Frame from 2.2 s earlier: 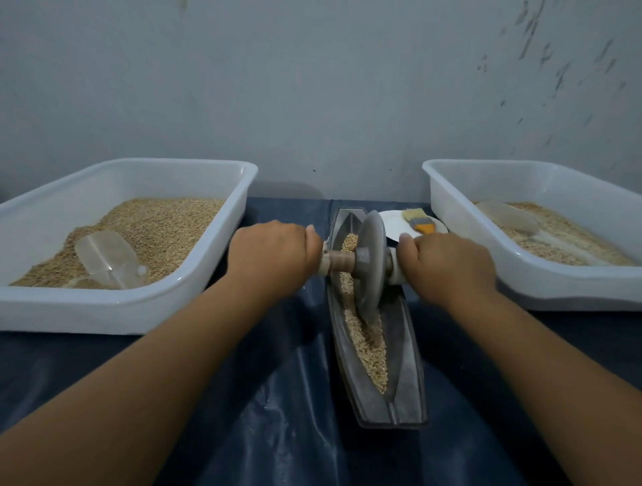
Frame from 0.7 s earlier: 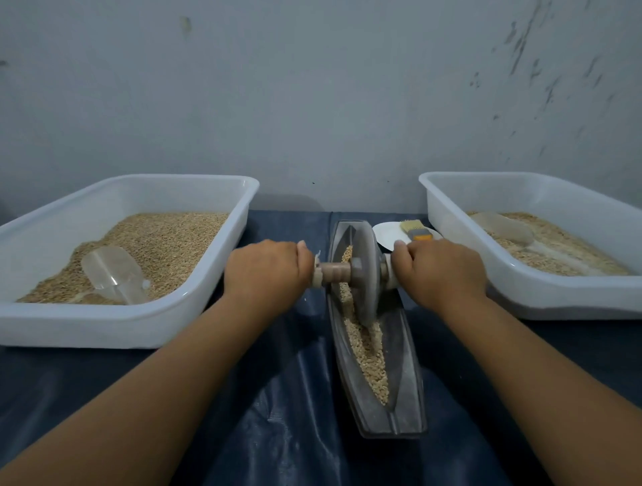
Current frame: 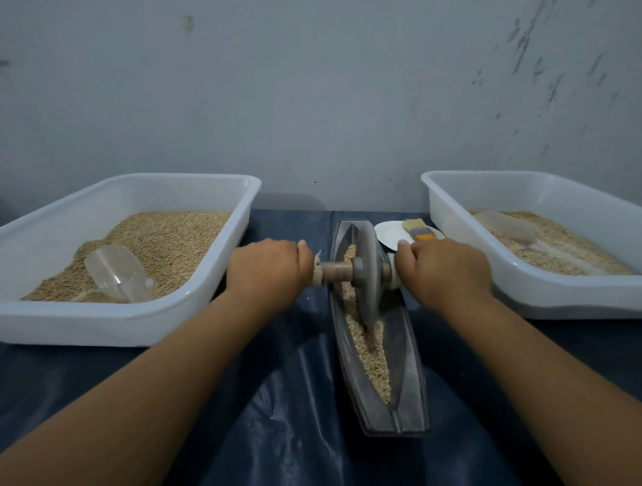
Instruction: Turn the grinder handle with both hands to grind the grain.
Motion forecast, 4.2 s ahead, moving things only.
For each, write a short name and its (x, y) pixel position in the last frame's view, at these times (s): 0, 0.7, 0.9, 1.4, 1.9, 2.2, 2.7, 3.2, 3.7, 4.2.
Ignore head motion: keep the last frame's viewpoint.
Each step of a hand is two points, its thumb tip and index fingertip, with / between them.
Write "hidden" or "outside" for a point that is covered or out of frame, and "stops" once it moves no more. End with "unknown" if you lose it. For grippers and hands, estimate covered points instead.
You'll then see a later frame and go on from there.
metal grinding wheel with wooden handle: (367, 272) (375, 306) (365, 263) (378, 309) (365, 267) (384, 311) (367, 272) (366, 276) (374, 313) (368, 284)
left hand: (286, 270)/(292, 240) (282, 289)/(291, 262) (282, 264)/(291, 228) (274, 302)/(287, 267) (285, 271)/(293, 241) (277, 307)/(292, 278) (286, 277)/(294, 246) (285, 268)/(290, 242) (264, 316)/(275, 300) (281, 290)/(288, 262)
right hand: (403, 233)/(415, 269) (413, 260)/(439, 302) (401, 228)/(411, 261) (410, 262)/(439, 305) (401, 232)/(415, 263) (422, 282)/(441, 298) (404, 240)/(417, 268) (402, 235)/(417, 269) (413, 265)/(441, 309) (405, 252)/(421, 281)

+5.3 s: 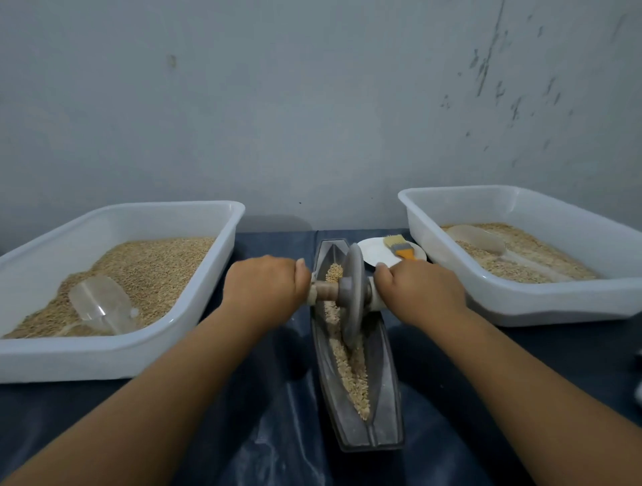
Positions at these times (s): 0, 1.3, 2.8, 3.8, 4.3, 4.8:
metal grinding wheel with wooden handle: (354, 293) (358, 327) (352, 318) (344, 275) (355, 325) (350, 310)
left hand: (297, 276)/(288, 272) (289, 306)/(273, 316) (271, 314)/(272, 299) (277, 282)/(283, 258) (290, 297)/(274, 306) (281, 310)/(282, 293)
right hand: (386, 264)/(397, 286) (380, 278)/(406, 318) (374, 274)/(400, 311) (371, 244)/(381, 273) (380, 276)/(403, 314) (373, 272)/(394, 305)

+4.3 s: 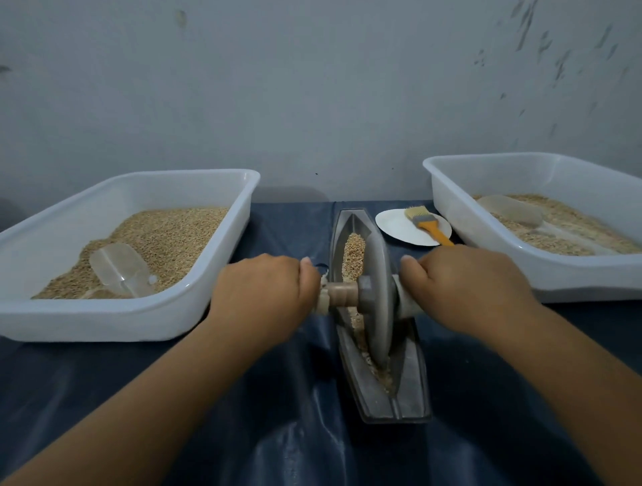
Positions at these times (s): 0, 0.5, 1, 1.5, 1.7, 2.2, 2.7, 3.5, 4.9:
metal grinding wheel with wooden handle: (376, 296) (370, 281) (364, 244) (379, 298) (363, 253) (377, 302) (362, 253) (373, 275) (368, 271)
left hand: (308, 265)/(291, 274) (299, 279)/(299, 261) (297, 245)/(298, 229) (298, 273)/(282, 301) (296, 245)/(292, 234) (290, 289)/(285, 289) (293, 263)/(296, 233) (287, 279)/(294, 255) (283, 282)/(288, 251)
right hand: (405, 245)/(428, 285) (397, 241)/(418, 277) (390, 211)/(403, 242) (407, 256)/(432, 300) (389, 216)/(405, 249) (405, 255)/(432, 297) (390, 214)/(404, 246) (400, 240)/(418, 273) (392, 232)/(415, 267)

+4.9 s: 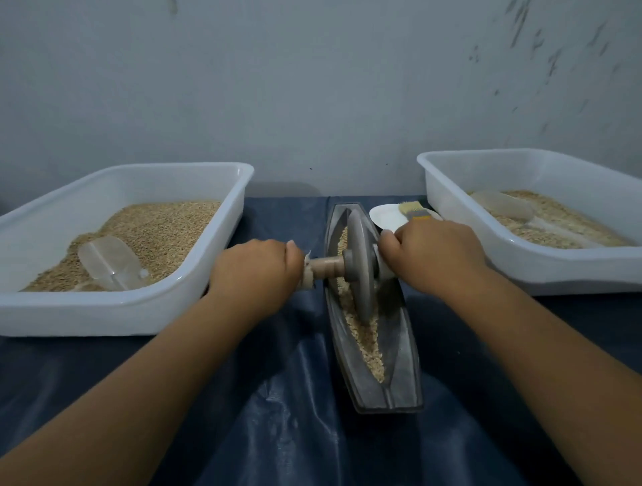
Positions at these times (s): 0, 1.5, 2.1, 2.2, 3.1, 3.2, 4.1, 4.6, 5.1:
metal grinding wheel with wooden handle: (361, 265) (371, 286) (358, 260) (365, 289) (369, 289) (360, 260) (357, 246) (360, 253) (376, 298)
left hand: (277, 276)/(282, 244) (269, 288)/(278, 260) (278, 271)/(282, 247) (276, 290)/(269, 290) (290, 256)/(269, 284) (289, 245)/(274, 252) (280, 253)/(286, 222) (276, 255)/(280, 230) (285, 279)/(263, 292)
right hand: (386, 226)/(407, 261) (401, 247)/(427, 278) (388, 224)/(409, 260) (396, 245)/(423, 287) (395, 238)/(419, 279) (389, 221)/(407, 256) (385, 212)/(401, 247) (388, 216)/(403, 249) (401, 248)/(434, 291)

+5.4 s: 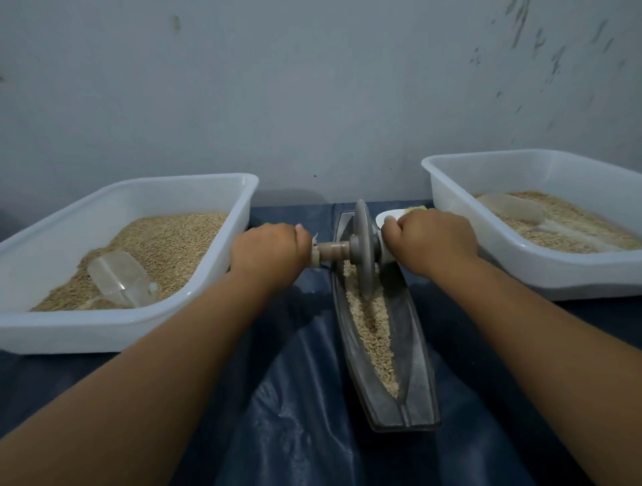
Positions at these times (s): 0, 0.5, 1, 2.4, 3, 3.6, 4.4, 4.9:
metal grinding wheel with wooden handle: (364, 250) (380, 291) (386, 307) (391, 314) (380, 298) (367, 268) (382, 300) (364, 255)
left hand: (289, 249)/(294, 223) (278, 284)/(285, 256) (293, 309)/(276, 303) (286, 296)/(275, 304) (294, 295)/(281, 288) (287, 269)/(291, 243) (320, 269)/(296, 295) (299, 257)/(302, 235)
right hand: (391, 213)/(407, 244) (404, 241)/(431, 280) (414, 261)/(450, 301) (417, 270)/(459, 309) (405, 254)/(432, 295) (393, 228)/(413, 260) (407, 258)/(430, 300) (389, 219)/(404, 252)

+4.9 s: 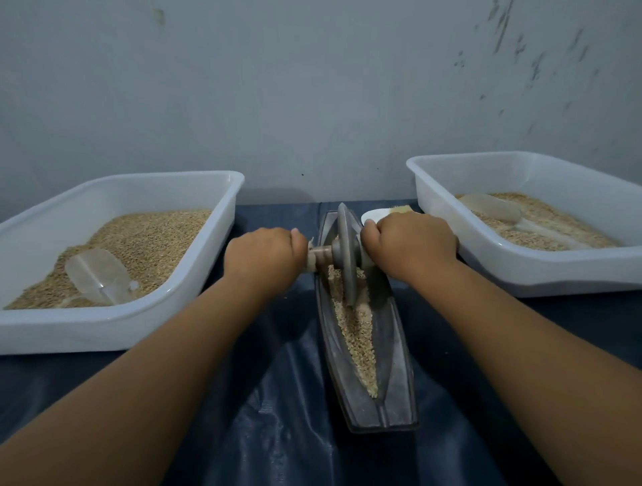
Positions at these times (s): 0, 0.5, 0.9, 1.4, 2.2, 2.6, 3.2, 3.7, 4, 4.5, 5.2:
metal grinding wheel with wooden handle: (347, 253) (359, 284) (363, 293) (347, 247) (351, 242) (365, 303) (364, 289) (355, 255) (366, 302) (358, 268) (358, 289)
left hand: (283, 254)/(287, 232) (285, 278)/(269, 281) (282, 288)/(270, 285) (271, 250)/(276, 227) (275, 242)/(280, 218) (271, 288)/(250, 292) (260, 293)/(266, 269) (272, 251)/(278, 226) (249, 306)/(264, 270) (272, 266)/(278, 235) (257, 302)/(265, 272)
right hand: (371, 217)/(386, 250) (392, 239)/(417, 280) (403, 252)/(427, 291) (392, 212)/(406, 238) (394, 211)/(403, 241) (408, 254)/(441, 296) (412, 253)/(437, 286) (404, 224)/(416, 248) (415, 257)/(442, 299) (404, 231)/(417, 263) (407, 247)/(433, 285)

